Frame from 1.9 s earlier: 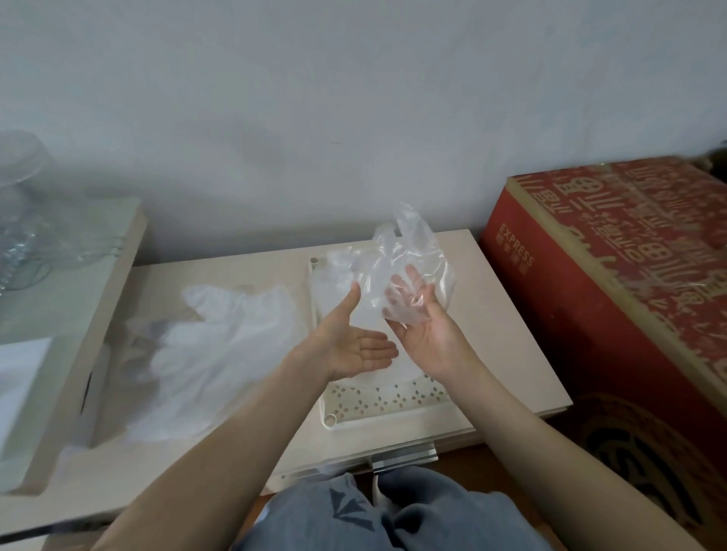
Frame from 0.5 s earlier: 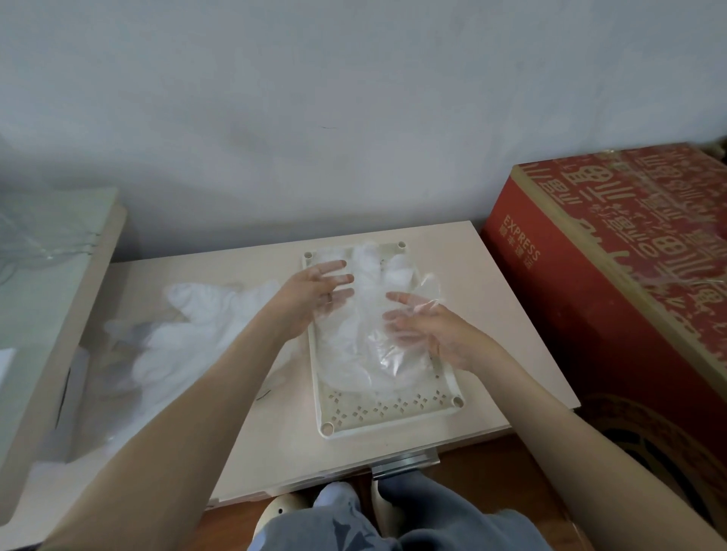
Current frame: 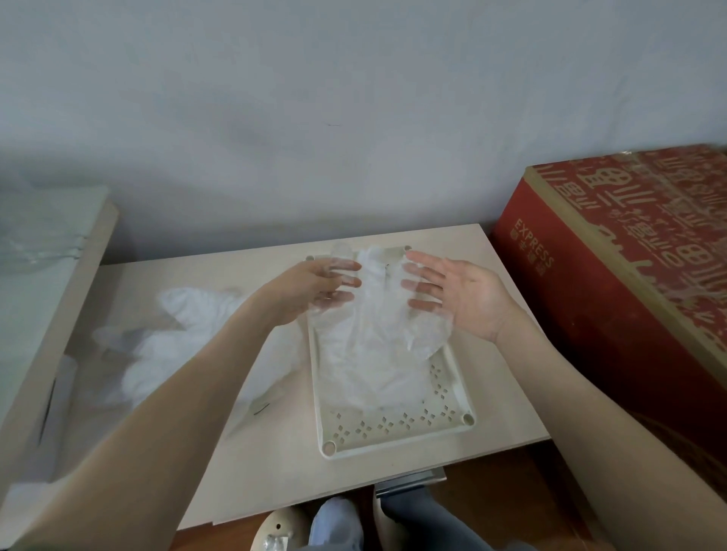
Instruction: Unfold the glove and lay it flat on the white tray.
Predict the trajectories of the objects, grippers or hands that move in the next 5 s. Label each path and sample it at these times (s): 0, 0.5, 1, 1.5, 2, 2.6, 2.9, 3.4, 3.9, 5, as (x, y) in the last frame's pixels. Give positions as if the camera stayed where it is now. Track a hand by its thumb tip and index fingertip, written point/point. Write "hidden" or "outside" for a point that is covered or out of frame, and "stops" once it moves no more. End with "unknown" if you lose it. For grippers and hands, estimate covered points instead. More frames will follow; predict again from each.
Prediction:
clear plastic glove: hidden hidden hidden hidden hidden hidden hidden (206, 354) (202, 346) (380, 308)
left hand: (339, 284)/(357, 271) (331, 270)/(349, 260) (344, 278)/(347, 273) (342, 271)/(350, 271) (391, 323)/(383, 290) (393, 341)/(373, 297) (389, 326)/(370, 286) (240, 362)/(222, 351) (208, 336)/(222, 333) (347, 282)/(361, 300)
right hand: (436, 261)/(406, 257) (407, 291)/(406, 262) (363, 287)/(377, 266) (366, 280)/(381, 238) (382, 275)/(397, 230) (388, 323)/(402, 291) (440, 298)/(440, 267) (399, 309)/(383, 290) (320, 310)/(317, 311) (402, 308)/(394, 291)

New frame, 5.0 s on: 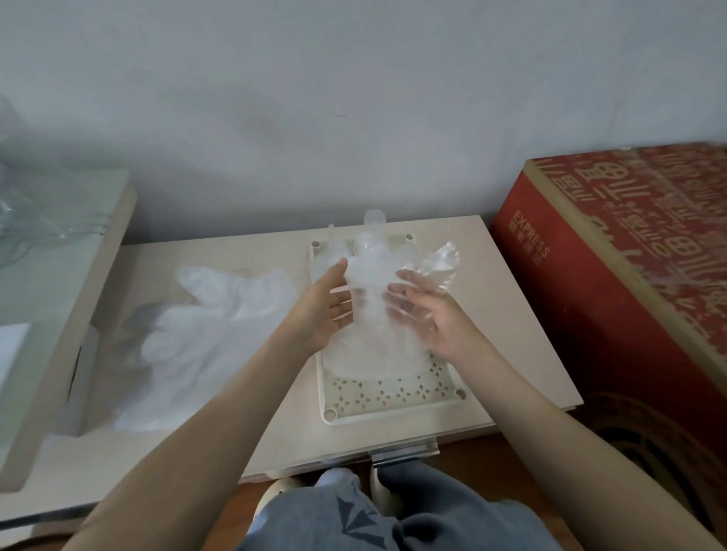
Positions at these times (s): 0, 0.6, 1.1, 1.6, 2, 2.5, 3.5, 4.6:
clear plastic glove: (381, 290) (378, 309) (375, 307) (374, 305) (377, 311) stops
left hand: (351, 264)/(363, 282) (344, 300)/(356, 270) (338, 277)/(351, 250) (333, 245)/(346, 253) (351, 279)/(347, 241) (373, 319)/(359, 275) (374, 319)/(363, 273) (368, 306)/(368, 281)
right hand: (402, 290)/(394, 274) (407, 289)/(400, 280) (419, 257)/(406, 247) (409, 261)/(397, 251) (405, 284)/(401, 254) (378, 269)/(382, 252) (371, 262)/(373, 225) (430, 282)/(436, 247)

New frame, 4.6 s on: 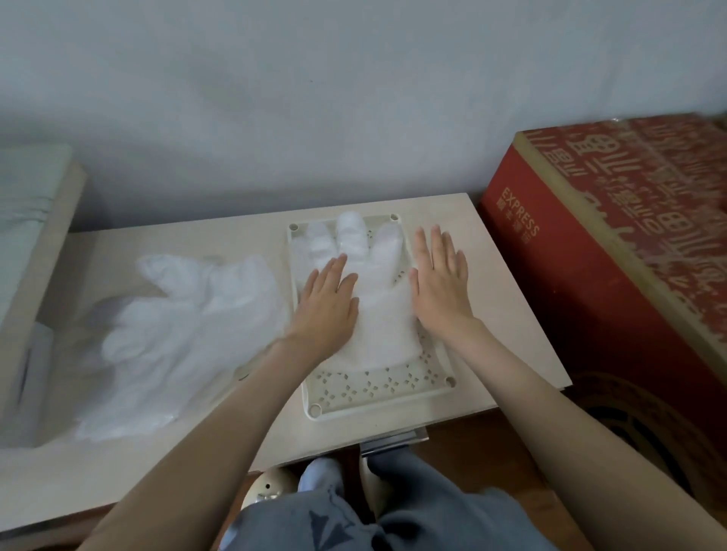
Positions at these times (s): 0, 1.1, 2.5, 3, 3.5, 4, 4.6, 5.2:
clear plastic glove: hidden (276, 254) (359, 293) (364, 289) (365, 295) stops
left hand: (351, 293)/(351, 265) (275, 277)/(273, 275) (336, 249)/(349, 251) (329, 273)/(345, 238) (298, 235)/(276, 201) (379, 328)/(366, 265) (383, 320)/(360, 267) (381, 320)/(361, 268)
right hand: (417, 266)/(422, 228) (313, 248)/(302, 264) (382, 281)/(359, 251) (396, 241)/(375, 216) (382, 254)/(362, 241) (374, 249)/(349, 228) (420, 220)/(403, 212) (405, 248)/(389, 225)

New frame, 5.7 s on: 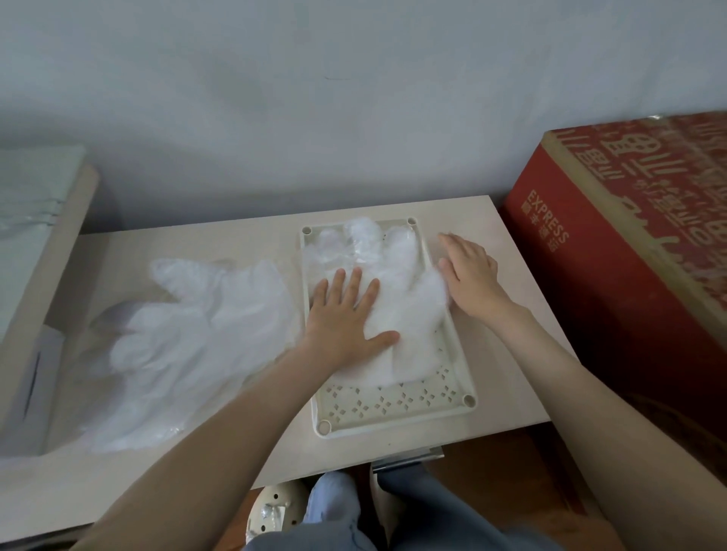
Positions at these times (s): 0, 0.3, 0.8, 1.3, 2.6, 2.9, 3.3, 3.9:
clear plastic glove: hidden hidden (192, 330) (327, 291) (383, 300) (378, 294) (381, 305) (375, 304)
left hand: (394, 330)/(374, 275) (374, 304)/(366, 263) (209, 348)/(202, 341) (284, 328)/(295, 323) (357, 238)/(364, 244) (352, 234)/(355, 239) (375, 277)/(374, 245) (387, 313)/(370, 265)
right hand: (446, 256)/(440, 234) (442, 265)/(423, 254) (345, 303)/(331, 289) (336, 235)/(300, 286) (390, 271)/(374, 253) (394, 258)/(389, 229) (401, 252)/(389, 236) (378, 303)/(374, 257)

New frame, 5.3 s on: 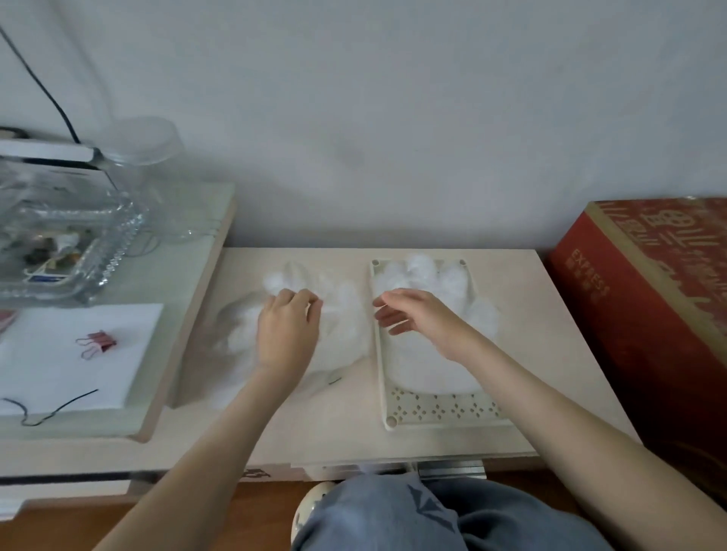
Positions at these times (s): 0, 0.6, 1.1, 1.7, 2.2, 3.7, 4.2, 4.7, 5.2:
clear plastic glove: (298, 322) (404, 289) (442, 325) (434, 327) (432, 326) (432, 326) hidden hidden hidden
clear plastic glove: hidden hidden hidden hidden hidden (285, 330) (389, 285) (437, 312) (435, 326)
left hand: (311, 300)/(310, 306) (418, 340)/(416, 329) (421, 279)/(426, 291) (406, 279)/(402, 239) (452, 334)/(446, 302) (294, 328)/(292, 333) (392, 310)/(393, 310) (439, 320)/(442, 307) (414, 294)/(415, 295)
right hand: (384, 293)/(374, 308) (420, 284)/(407, 271) (456, 306)/(441, 289) (467, 288)/(459, 291) (481, 269)/(476, 260) (421, 319)/(408, 314) (434, 253)/(387, 286) (452, 297)/(447, 286) (475, 280)/(452, 288)

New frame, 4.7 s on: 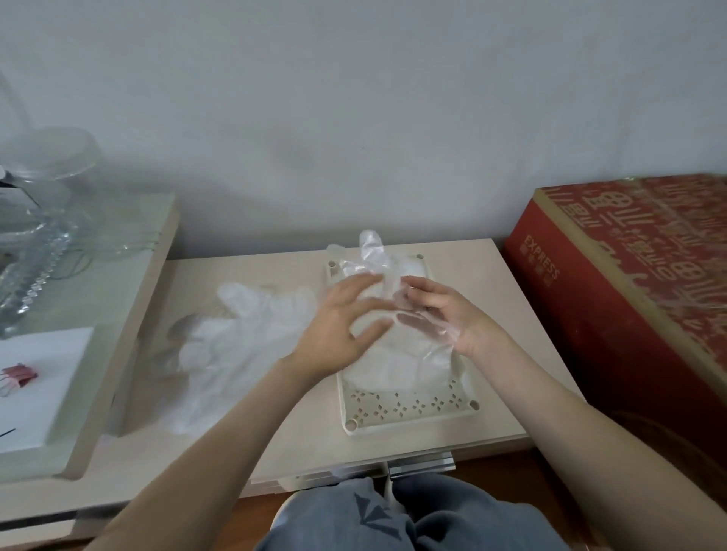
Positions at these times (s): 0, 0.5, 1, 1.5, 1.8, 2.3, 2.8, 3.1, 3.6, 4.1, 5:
left hand: (389, 318)/(393, 305) (369, 293)/(370, 294) (354, 292)/(359, 292) (359, 294)/(371, 288) (357, 293)/(367, 285) (346, 280)/(346, 281) (403, 331)/(397, 301) (400, 339)/(380, 298) (390, 327)/(380, 291) (389, 329)/(373, 293) (266, 356)/(248, 338)
right hand: (404, 293)/(398, 282) (427, 274)/(406, 284) (414, 341)/(406, 280) (433, 299)/(431, 306) (450, 309)/(444, 314) (446, 328)/(447, 331) (443, 317)/(448, 324) (439, 317)/(429, 276) (382, 312)/(387, 281) (400, 295)/(415, 270) (381, 356)/(375, 321)

